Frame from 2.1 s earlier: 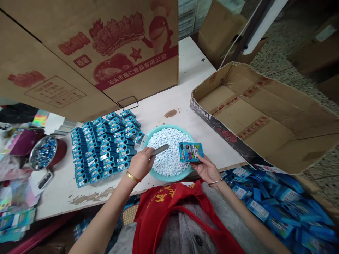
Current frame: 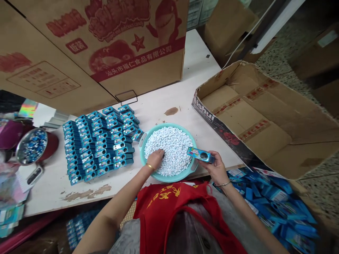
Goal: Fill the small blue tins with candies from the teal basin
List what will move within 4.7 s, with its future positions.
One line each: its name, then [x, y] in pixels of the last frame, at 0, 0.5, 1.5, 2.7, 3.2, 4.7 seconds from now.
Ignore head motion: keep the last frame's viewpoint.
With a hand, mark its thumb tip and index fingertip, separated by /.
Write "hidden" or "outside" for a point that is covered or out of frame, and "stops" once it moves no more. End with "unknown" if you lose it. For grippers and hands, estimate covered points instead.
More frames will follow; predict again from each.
narrow metal scoop: [172, 157] [168, 156] [152, 150] [178, 157] [174, 157] [136, 135]
small blue tin: [201, 155] [200, 155] [197, 151] [187, 155] [186, 156] hidden
left hand: [160, 157]/[163, 156] [164, 161]/[165, 156] [147, 153]/[150, 153] [165, 161]/[167, 162] [164, 162]/[166, 161] [137, 147]/[133, 137]
right hand: [200, 162]/[207, 154] [200, 161]/[207, 154] [198, 156]/[204, 150] [190, 159]/[193, 152] [187, 160]/[190, 153] [198, 155]/[199, 150]

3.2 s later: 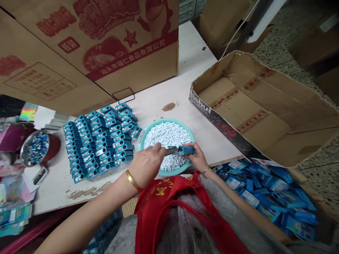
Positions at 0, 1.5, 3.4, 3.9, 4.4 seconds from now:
narrow metal scoop: [170, 151] [135, 133] hidden hidden [168, 142]
left hand: [160, 156]/[162, 155] [135, 144]/[132, 135] unknown
right hand: [184, 154]/[187, 147] [195, 148]/[196, 144] [239, 159]/[238, 160] unknown

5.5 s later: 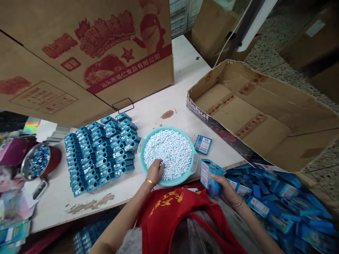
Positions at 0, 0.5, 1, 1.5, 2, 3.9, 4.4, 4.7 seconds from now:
narrow metal scoop: [160, 164] [165, 159] [164, 163] [155, 156] [163, 157] [161, 157] [163, 159] [164, 162]
small blue tin: hidden [191, 162] [176, 166] [178, 164] [191, 166] [178, 145] [172, 156] [171, 157]
left hand: [164, 164]/[164, 160] [160, 164]/[160, 158] [157, 167]/[159, 164] [149, 165]/[150, 163] [164, 159]/[165, 156] [160, 142]/[159, 139] [155, 165]/[156, 162] [154, 165]/[156, 166]

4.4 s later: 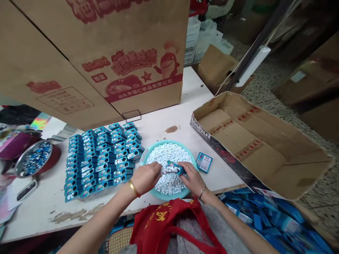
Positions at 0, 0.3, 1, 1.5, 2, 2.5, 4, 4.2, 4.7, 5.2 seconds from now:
narrow metal scoop: [168, 170] [169, 172] [168, 170] [171, 170] [169, 167] [155, 161] [164, 180] [165, 178] [170, 171] [165, 168]
small blue tin: [176, 168] [175, 169] [191, 166] [180, 167] [178, 170] [157, 167] hidden hidden hidden hidden
small blue tin: [204, 162] [204, 162] [204, 162] [204, 162] [204, 162] [202, 162] [192, 196] [191, 197] [201, 188] [192, 173]
left hand: [160, 175]/[160, 172] [160, 174]/[161, 176] [165, 172]/[166, 169] [164, 174]/[164, 174] [161, 173]/[161, 174] [155, 173]/[152, 165] [164, 182]/[165, 180] [166, 180]/[166, 176] [169, 174]/[168, 167] [160, 174]/[161, 167]
right hand: [182, 175]/[176, 166] [182, 175]/[177, 166] [191, 171]/[194, 164] [186, 174]/[181, 164] [183, 175]/[179, 165] [187, 167]/[191, 158] [198, 193]/[193, 183] [200, 200]/[189, 193] [210, 189]/[197, 187] [189, 178]/[190, 169]

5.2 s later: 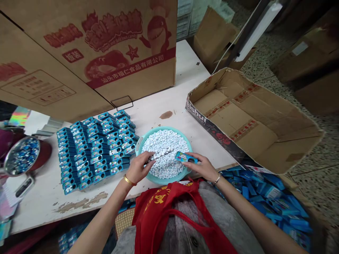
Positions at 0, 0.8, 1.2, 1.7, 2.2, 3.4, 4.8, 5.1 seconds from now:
narrow metal scoop: [160, 155] [167, 162] [167, 163] [154, 154] hidden [150, 160] [153, 154] [156, 156]
small blue tin: [187, 158] [177, 161] [174, 163] [174, 156] [170, 152] [182, 153] [180, 154] [188, 152]
left hand: [155, 162]/[156, 155] [156, 167]/[162, 162] [160, 167]/[163, 161] [145, 159]/[146, 158] [159, 159]/[160, 155] [145, 163]/[147, 162] [146, 162]/[148, 161] [160, 165]/[162, 163]
right hand: [184, 163]/[185, 154] [170, 166]/[176, 159] [171, 173]/[171, 160] [180, 161]/[176, 153] [172, 157]/[172, 151] [188, 158]/[186, 150] [186, 159]/[184, 151] [190, 158]/[192, 151]

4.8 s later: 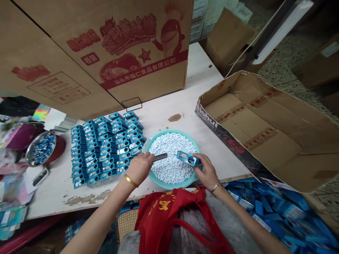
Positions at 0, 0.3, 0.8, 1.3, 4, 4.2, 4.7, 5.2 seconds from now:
narrow metal scoop: [160, 157] [164, 159] [170, 163] [178, 164] [163, 131] [165, 140] [156, 170] [168, 163]
small blue tin: [189, 159] [198, 158] [191, 159] [183, 162] hidden hidden hidden hidden
small blue tin: hidden hidden hidden hidden [261, 183] [222, 154] [200, 134] [200, 134]
small blue tin: hidden hidden hidden hidden [250, 196] [218, 164] [230, 182] [207, 192]
small blue tin: hidden hidden hidden hidden hidden [252, 168] [220, 152] [220, 152]
left hand: [153, 164]/[155, 163] [167, 167]/[169, 166] [163, 168]/[165, 163] [166, 171]/[168, 171] [164, 138]/[160, 136] [163, 148]/[159, 143] [150, 174]/[152, 172] [169, 166]/[169, 162]
right hand: [195, 165]/[192, 156] [199, 164]/[201, 157] [197, 164]/[195, 156] [190, 166]/[185, 158] [245, 195]/[262, 187] [214, 163]/[225, 154] [234, 181]/[226, 167] [203, 186]/[192, 167]

